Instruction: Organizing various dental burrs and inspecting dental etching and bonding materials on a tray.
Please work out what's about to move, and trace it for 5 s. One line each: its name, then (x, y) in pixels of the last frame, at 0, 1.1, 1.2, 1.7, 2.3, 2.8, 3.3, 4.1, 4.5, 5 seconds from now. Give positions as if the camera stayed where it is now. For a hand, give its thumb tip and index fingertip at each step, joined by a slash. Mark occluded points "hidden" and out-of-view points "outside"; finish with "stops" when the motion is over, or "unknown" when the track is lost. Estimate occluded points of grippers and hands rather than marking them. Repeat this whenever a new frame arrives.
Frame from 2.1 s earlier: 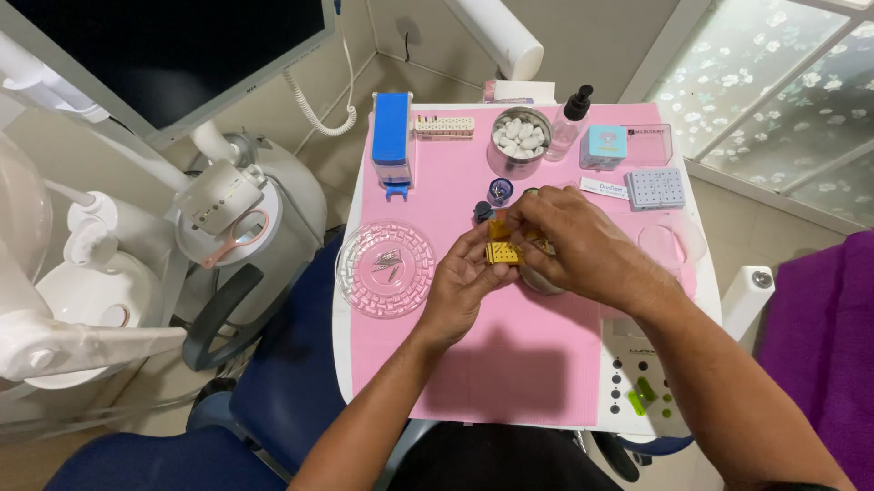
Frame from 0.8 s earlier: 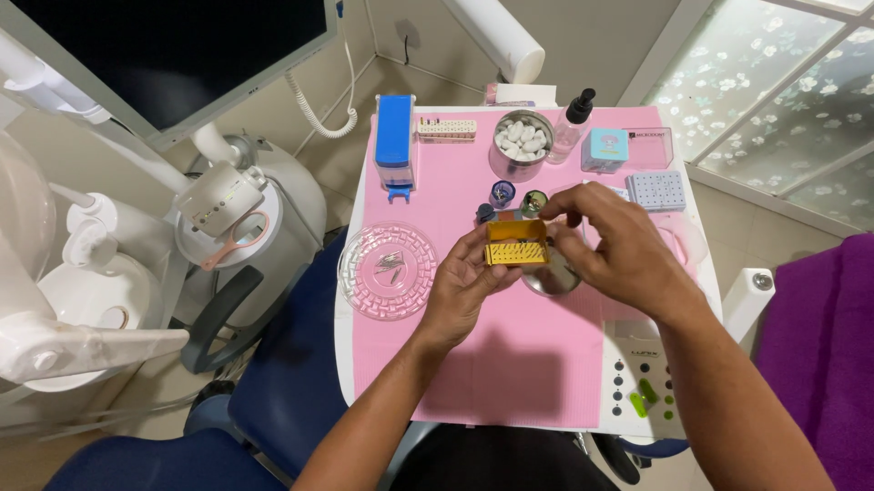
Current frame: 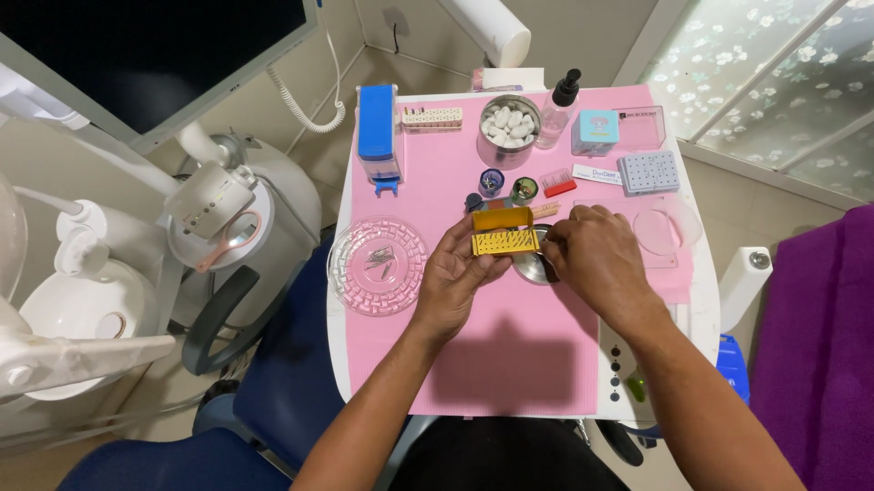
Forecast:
right hand: (548, 246)/(554, 242) (555, 256)/(551, 248) (552, 257)/(553, 246) (558, 261)/(547, 254) (560, 253)/(557, 254) (558, 251)/(540, 239) (554, 257)/(547, 249) (549, 250)/(557, 244) stops

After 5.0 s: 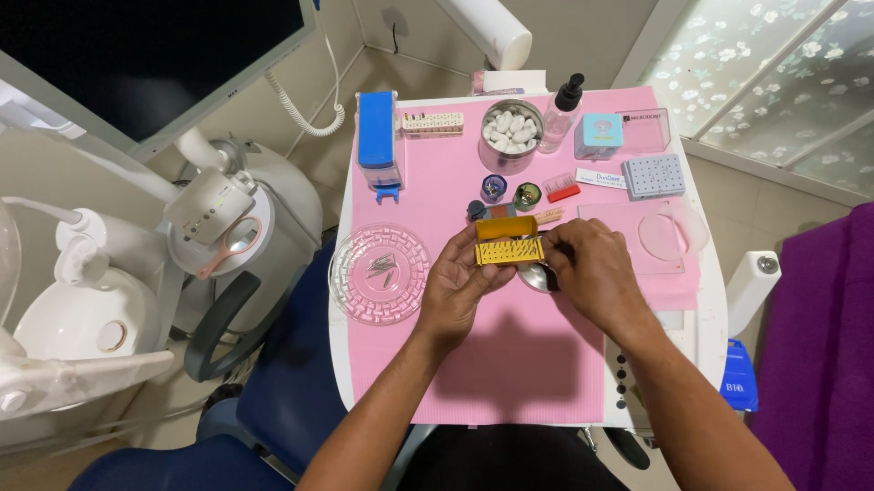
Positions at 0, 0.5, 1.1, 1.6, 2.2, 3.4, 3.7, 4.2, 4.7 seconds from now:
small metal dental bur: hidden (562, 231) (570, 220) (567, 229) (532, 240) hidden hidden hidden hidden
right hand: (549, 251)/(550, 245) (579, 231)/(575, 222) (585, 225)/(598, 204) (573, 235)/(596, 210) (543, 243)/(552, 219) (503, 274)/(487, 241) (534, 255)/(509, 233) (533, 255)/(515, 232) (602, 227)/(597, 216)

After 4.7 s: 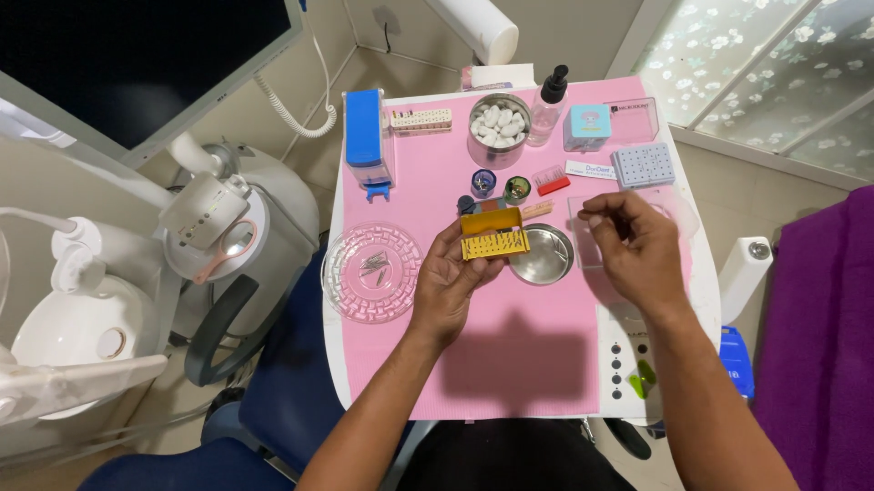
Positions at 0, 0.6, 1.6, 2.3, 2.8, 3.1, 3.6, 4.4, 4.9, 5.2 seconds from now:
right hand: (594, 218)/(589, 208) (597, 232)/(588, 226) (596, 233)/(586, 229) (597, 235)/(585, 230) (590, 242)/(571, 227) (579, 262)/(556, 238) (564, 255)/(545, 239) (541, 253)/(540, 241) (563, 237)/(561, 229) (552, 237)/(548, 231)

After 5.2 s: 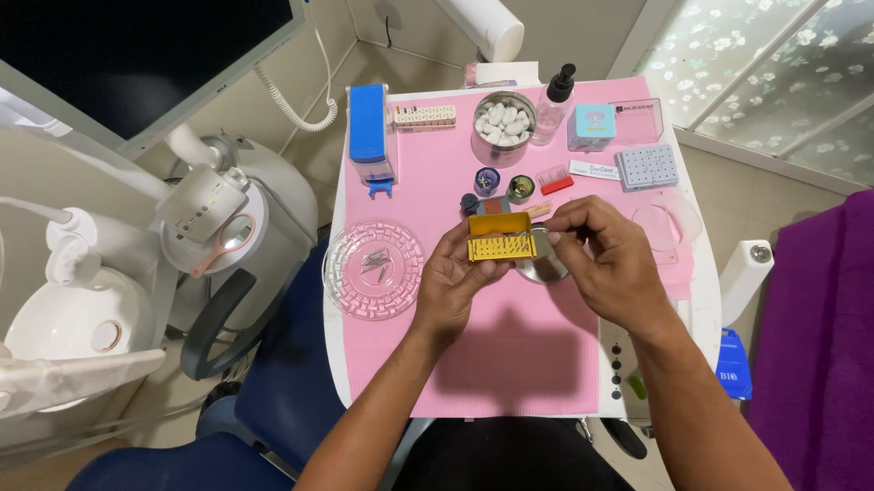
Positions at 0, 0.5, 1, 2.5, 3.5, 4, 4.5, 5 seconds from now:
small metal dental bur: (544, 230) (516, 244) hidden hidden hidden hidden hidden hidden
right hand: (558, 237)/(554, 231) (523, 253)/(526, 235) (519, 264)/(515, 244) (605, 251)/(579, 243) (577, 279)/(557, 258) (573, 278)/(552, 257) (573, 275)/(549, 252) (570, 257)/(565, 239)

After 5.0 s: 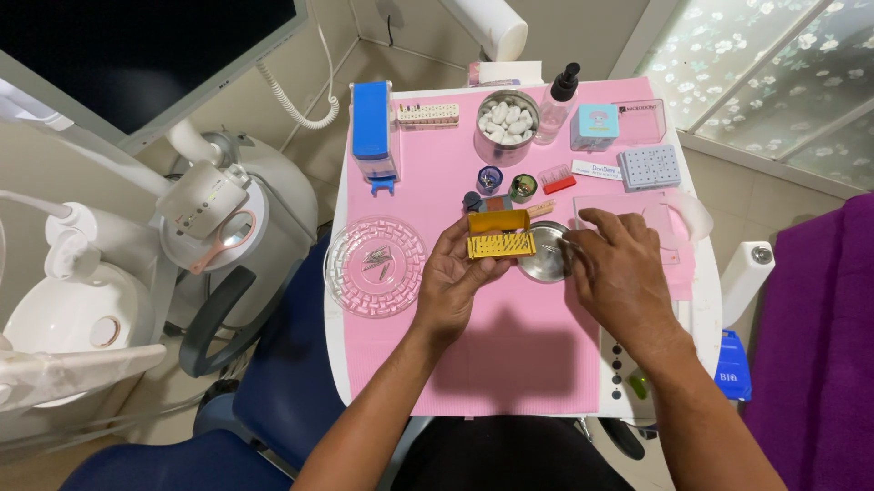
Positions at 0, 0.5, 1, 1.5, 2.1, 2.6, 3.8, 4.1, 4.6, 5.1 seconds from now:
small metal dental bur: hidden hidden hidden hidden (554, 230) (564, 230) (556, 237) (554, 238) (531, 234) hidden
right hand: (573, 256)/(568, 238) (570, 251)/(570, 243) (559, 247)/(564, 243) (558, 249)/(557, 242) (562, 237)/(563, 232) (577, 234)/(582, 225) (570, 247)/(603, 220) (576, 248)/(609, 226) (548, 240)/(542, 230) (503, 256)/(498, 244)

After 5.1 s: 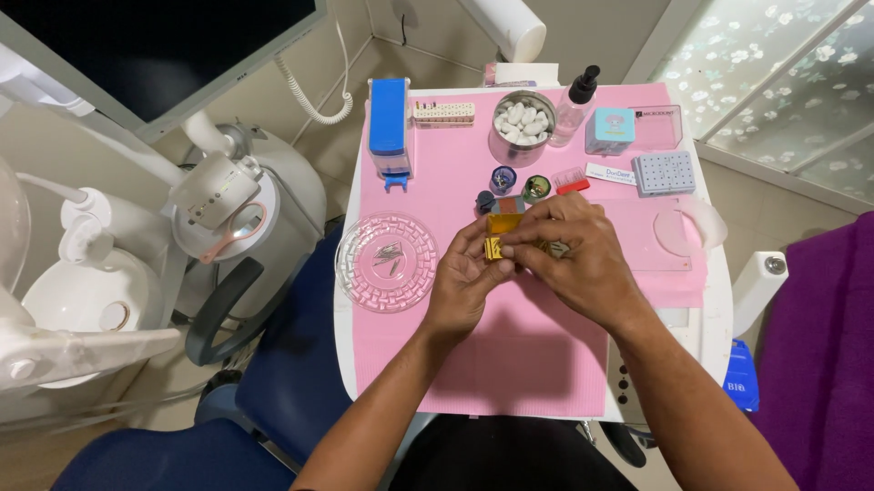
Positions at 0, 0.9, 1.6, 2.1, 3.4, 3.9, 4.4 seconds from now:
right hand: (515, 254)/(510, 241) (515, 249)/(512, 238) (550, 230)/(539, 212) (576, 243)/(575, 234) (565, 256)/(566, 254) (555, 269)/(561, 265) (580, 234)/(576, 217)

